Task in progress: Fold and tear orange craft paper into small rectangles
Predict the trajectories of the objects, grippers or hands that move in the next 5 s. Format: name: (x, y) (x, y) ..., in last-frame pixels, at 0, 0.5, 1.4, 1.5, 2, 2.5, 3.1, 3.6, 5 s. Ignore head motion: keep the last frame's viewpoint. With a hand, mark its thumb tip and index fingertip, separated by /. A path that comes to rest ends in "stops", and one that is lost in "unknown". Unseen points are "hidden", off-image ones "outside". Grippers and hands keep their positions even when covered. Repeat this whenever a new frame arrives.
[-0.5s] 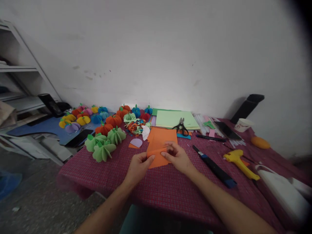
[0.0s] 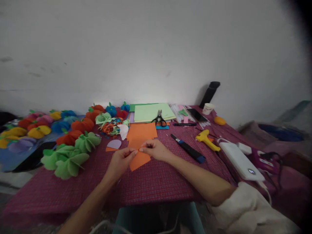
small folded orange paper: (140, 160) (155, 155) (154, 158) (156, 156) (154, 154) (150, 147) (155, 146) (156, 145) (157, 151)
left hand: (138, 152)/(139, 155) (155, 147)/(150, 154) (154, 150)/(148, 157) (153, 149)/(149, 157) (150, 144)/(150, 148) (149, 143)/(145, 150) (153, 141)/(156, 145) (153, 146)/(150, 150) unknown
right hand: (141, 150)/(142, 151) (155, 145)/(157, 148) (156, 149)/(156, 151) (158, 147)/(159, 150) (158, 146)/(160, 150) (163, 135)/(161, 140) (154, 147)/(147, 140) (156, 143)/(155, 146) (156, 144)/(158, 147)

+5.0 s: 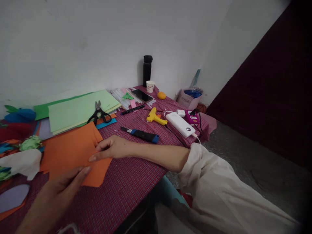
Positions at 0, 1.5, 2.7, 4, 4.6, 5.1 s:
small folded orange paper: (97, 169) (95, 170) (91, 173) outside outside outside
right hand: (90, 162)/(98, 161) (94, 157)/(99, 157) (101, 166)/(102, 169) (91, 171)/(97, 172) (96, 178)/(93, 172) (97, 178)/(99, 177)

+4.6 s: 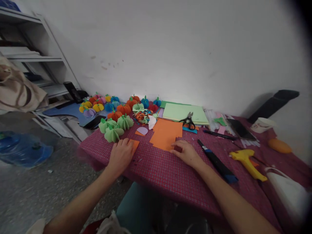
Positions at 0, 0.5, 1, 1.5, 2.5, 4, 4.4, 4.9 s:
orange paper sheet: (165, 135) (165, 135) (172, 130) (174, 136) (174, 142) (177, 149) (175, 154) (175, 156)
left hand: (134, 148)/(132, 144) (145, 147)/(145, 142) (163, 126)/(164, 127) (167, 133)/(168, 133) (172, 137)/(174, 137) (166, 139)/(174, 141) (170, 136)/(173, 140) (174, 142)/(165, 145)
right hand: (172, 150)/(171, 147) (171, 151)/(171, 152) (185, 137)/(182, 138) (188, 134)/(193, 126) (183, 139)/(180, 140) (190, 140)/(185, 142) (182, 145)/(181, 147) (180, 146)/(179, 146)

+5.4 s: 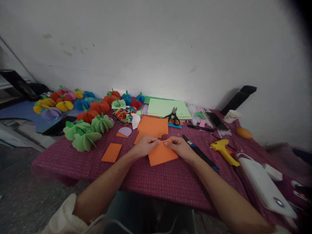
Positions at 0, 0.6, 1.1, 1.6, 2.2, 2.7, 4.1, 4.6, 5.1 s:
orange paper sheet: (162, 153) (164, 156) (163, 158) (167, 157) (164, 160) (163, 161) (168, 133) (168, 133) (167, 139)
left hand: (160, 141)/(154, 148) (162, 144)/(161, 150) (165, 148)/(162, 154) (165, 148)/(164, 151) (163, 146)/(159, 152) (162, 148)/(154, 152) (157, 134)/(157, 126) (155, 138)/(159, 128) (158, 137)/(158, 136)
right hand: (166, 144)/(164, 145) (166, 143)/(165, 146) (173, 138)/(170, 139) (169, 143)/(168, 146) (165, 147)/(165, 151) (170, 145)/(171, 149) (177, 131)/(176, 134) (177, 132)/(175, 133) (172, 137)/(168, 139)

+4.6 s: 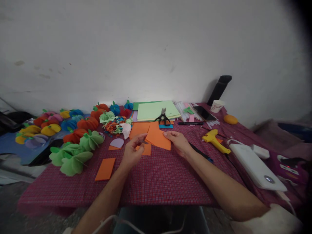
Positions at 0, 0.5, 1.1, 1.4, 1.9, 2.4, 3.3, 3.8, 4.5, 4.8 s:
orange paper sheet: (158, 136) (158, 143) (156, 147) (155, 145) (152, 142) (153, 143) (163, 158) (164, 148) (160, 148) (160, 146)
left hand: (145, 145)/(147, 135) (147, 144)/(147, 143) (148, 145)/(147, 142) (145, 141)/(142, 140) (142, 139)/(139, 139) (146, 141)/(147, 141) (157, 152)/(148, 158) (154, 149)/(154, 154) (155, 146)/(157, 152) (157, 146)/(160, 151)
right hand: (166, 134)/(165, 136) (162, 140)/(159, 143) (161, 143)/(160, 145) (161, 144)/(158, 142) (163, 140)/(162, 143) (163, 140)/(165, 144) (160, 149)/(159, 151) (164, 139)/(166, 143) (163, 138)/(164, 142) (164, 136)/(164, 140)

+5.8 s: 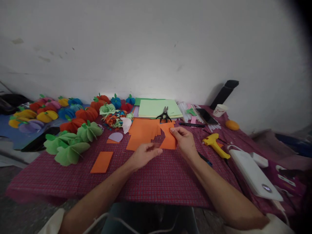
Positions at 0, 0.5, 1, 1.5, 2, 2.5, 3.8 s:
orange paper sheet: (168, 136) (159, 147) (158, 147) (157, 148) (156, 150) (158, 152) (169, 154)
left hand: (162, 154)/(165, 151) (155, 143)/(160, 146) (149, 138)/(156, 139) (142, 134)/(148, 129) (152, 140)/(158, 140) (149, 138)/(156, 137) (159, 151)/(163, 163)
right hand: (172, 130)/(171, 133) (163, 136)/(163, 140) (162, 138)/(162, 141) (162, 138)/(162, 142) (160, 139)/(159, 140) (164, 136)/(163, 140) (169, 136)/(172, 141)

